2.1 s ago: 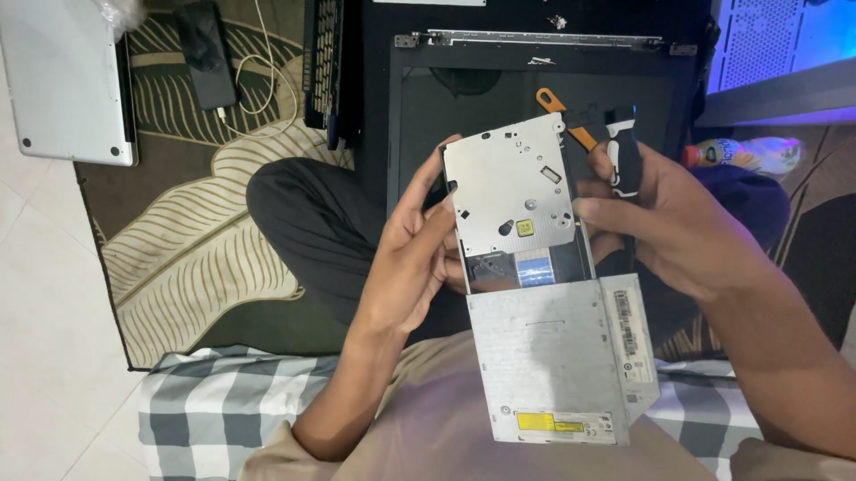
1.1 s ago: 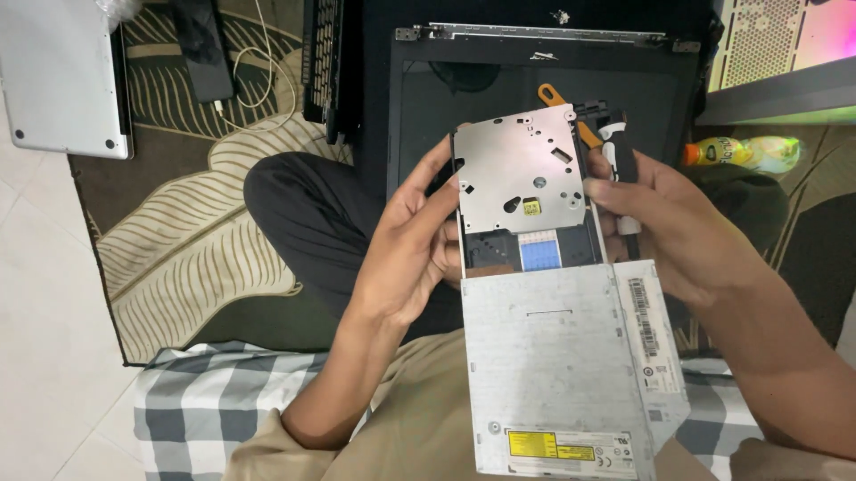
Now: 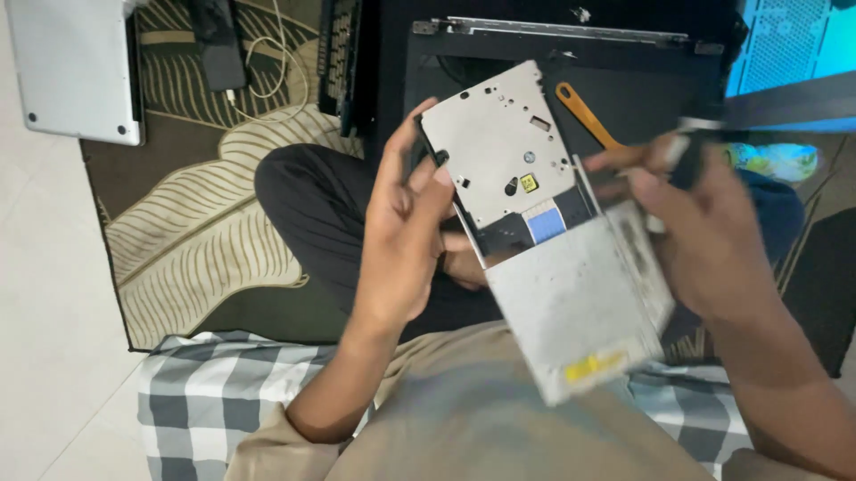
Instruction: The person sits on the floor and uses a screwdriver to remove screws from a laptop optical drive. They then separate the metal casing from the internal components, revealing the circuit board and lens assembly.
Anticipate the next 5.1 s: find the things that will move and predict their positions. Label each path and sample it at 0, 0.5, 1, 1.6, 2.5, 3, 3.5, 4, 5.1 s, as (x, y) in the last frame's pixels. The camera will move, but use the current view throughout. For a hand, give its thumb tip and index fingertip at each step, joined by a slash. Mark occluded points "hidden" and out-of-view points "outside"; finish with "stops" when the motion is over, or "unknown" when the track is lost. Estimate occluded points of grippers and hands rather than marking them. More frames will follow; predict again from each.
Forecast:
laptop optical drive: (542, 234) (534, 190) (528, 192) (492, 205) (503, 207) (517, 228) (528, 246) (520, 261) (535, 306)
perforated metal cover plate: (498, 144) (482, 139) (488, 151) (459, 166) (482, 168) (486, 158) (517, 159) (507, 166) (552, 207)
black and white screwdriver: (685, 160) (566, 245) (559, 274) (540, 310) (556, 296) (565, 284) (559, 307) (694, 204) (670, 269)
left hand: (447, 174)/(427, 108) (470, 204)/(424, 133) (502, 218)/(422, 128) (497, 228)/(464, 148) (509, 226)/(482, 146) (503, 218)/(467, 148) (490, 207)/(517, 167) (455, 173)/(562, 158) (474, 200)/(548, 203)
right hand: (631, 182)/(640, 165) (515, 233)/(556, 231) (544, 231)/(535, 232) (513, 260)/(532, 274) (562, 245)/(542, 206) (542, 226)/(563, 256) (513, 253)/(531, 234) (620, 180)/(644, 193) (636, 283)/(622, 269)

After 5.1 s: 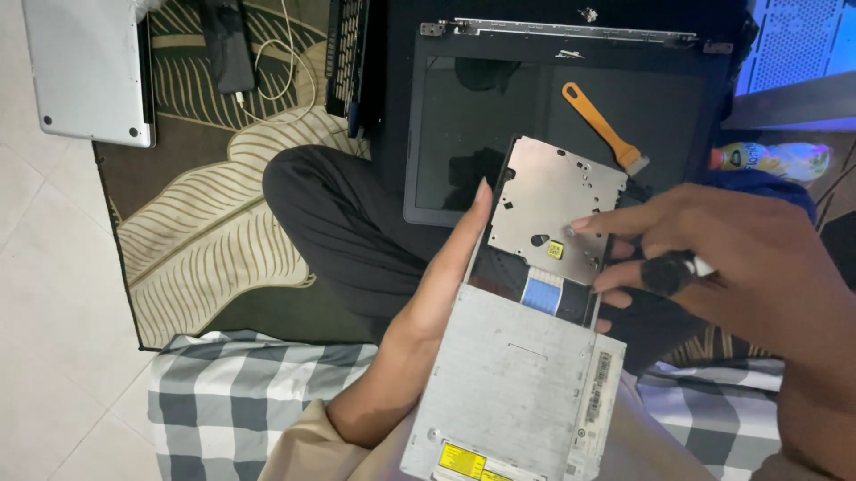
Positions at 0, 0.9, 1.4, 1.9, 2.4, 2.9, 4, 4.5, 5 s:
laptop optical drive: (538, 307) (534, 262) (558, 266) (538, 280) (517, 295) (524, 305) (550, 335) (554, 338) (554, 341)
perforated metal cover plate: (555, 210) (560, 226) (570, 262) (554, 272) (603, 324) (614, 354) (578, 359) stops
black and white screwdriver: (673, 271) (659, 201) (652, 225) (646, 229) (675, 249) (695, 272) (675, 280) stops
left hand: (477, 203)/(551, 205) (521, 280)/(554, 208) (524, 328)/(572, 231) (508, 315)/(564, 239) (455, 300)/(552, 222) (445, 339)/(563, 265) (484, 410)/(557, 306) (490, 416)/(561, 308) (496, 429)/(564, 315)
right hand: (639, 285)/(625, 271) (598, 222)/(635, 227) (596, 233)/(638, 242) (591, 246)/(621, 243) (612, 274)/(651, 272) (625, 295)/(670, 291) (605, 291)/(651, 299) (600, 296)/(650, 308) (592, 298)/(649, 303)

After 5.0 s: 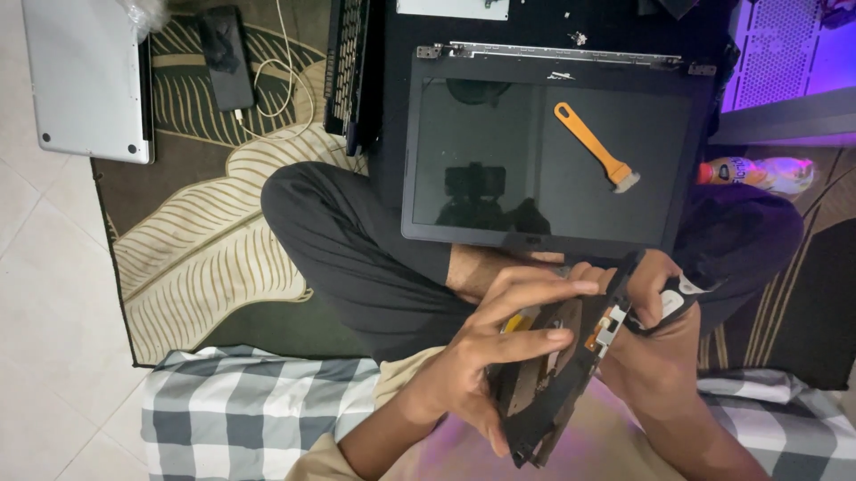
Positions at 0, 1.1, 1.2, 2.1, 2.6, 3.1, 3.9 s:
laptop optical drive: (555, 361) (564, 366) (565, 367) (473, 272) (448, 265) (417, 259) (513, 261)
perforated metal cover plate: (579, 381) (594, 374) (596, 376) (642, 166) (532, 167) (513, 164) (556, 156)
black and white screwdriver: (669, 301) (674, 301) (674, 302) (720, 202) (627, 166) (596, 181) (686, 202)
left hand: (500, 450)/(565, 336) (512, 446)/(571, 341) (512, 445)/(573, 343) (385, 219)/(452, 177) (360, 220)/(430, 177) (338, 208)/(383, 191) (500, 280)/(497, 220)
right hand: (592, 317)/(647, 321) (601, 322)/(646, 323) (605, 319)/(645, 324) (675, 175)/(704, 189) (575, 173)/(603, 177) (549, 183)/(578, 186) (659, 199)/(660, 212)

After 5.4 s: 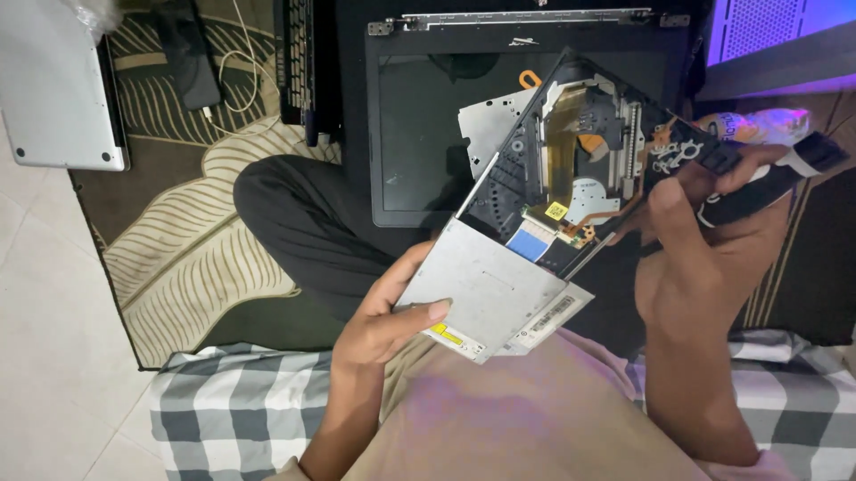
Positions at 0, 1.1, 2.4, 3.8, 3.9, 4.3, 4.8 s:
laptop optical drive: (542, 227) (532, 219) (501, 238) (483, 206) stops
black and white screwdriver: (756, 187) (728, 180) (663, 160) (646, 184) (653, 182) (644, 186) (637, 176)
left hand: (443, 307)/(454, 247) (445, 301)/(455, 242) (387, 283)/(422, 272) (411, 224)/(416, 185) (411, 228)/(412, 186) (421, 228)/(418, 186) (421, 223)/(421, 185)
right hand: (667, 180)/(722, 189) (640, 176)/(695, 184) (737, 136)/(633, 162) (584, 184)/(623, 179) (589, 182)/(628, 178) (583, 181)/(620, 177) (571, 182)/(610, 181)

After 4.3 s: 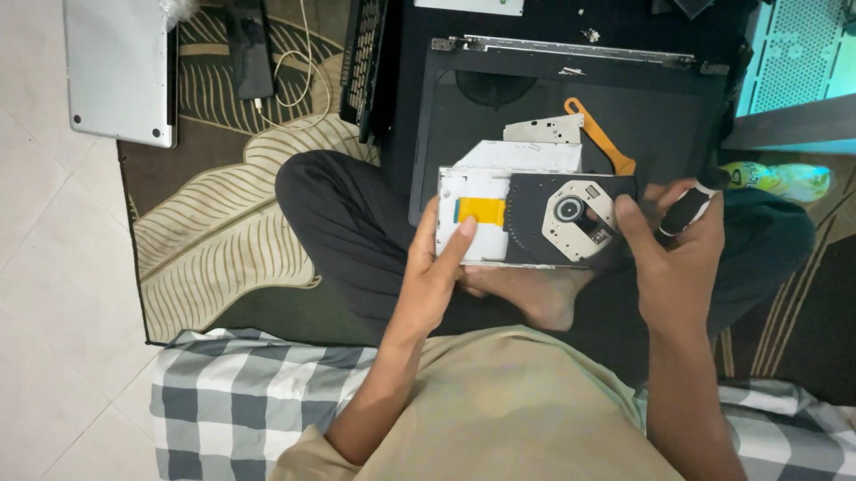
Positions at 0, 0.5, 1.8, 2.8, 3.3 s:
laptop optical drive: (528, 214) (530, 212) (503, 202) (555, 248) (564, 350)
black and white screwdriver: (683, 212) (678, 202) (680, 208) (678, 222) (662, 301)
left hand: (470, 226)/(467, 190) (471, 221)/(471, 188) (423, 232)/(421, 203) (448, 290)/(481, 274) (547, 293)/(550, 282)
right hand: (624, 203)/(660, 202) (613, 201)/(651, 204) (620, 218)/(649, 211) (621, 218)/(657, 218) (600, 309)/(630, 299)

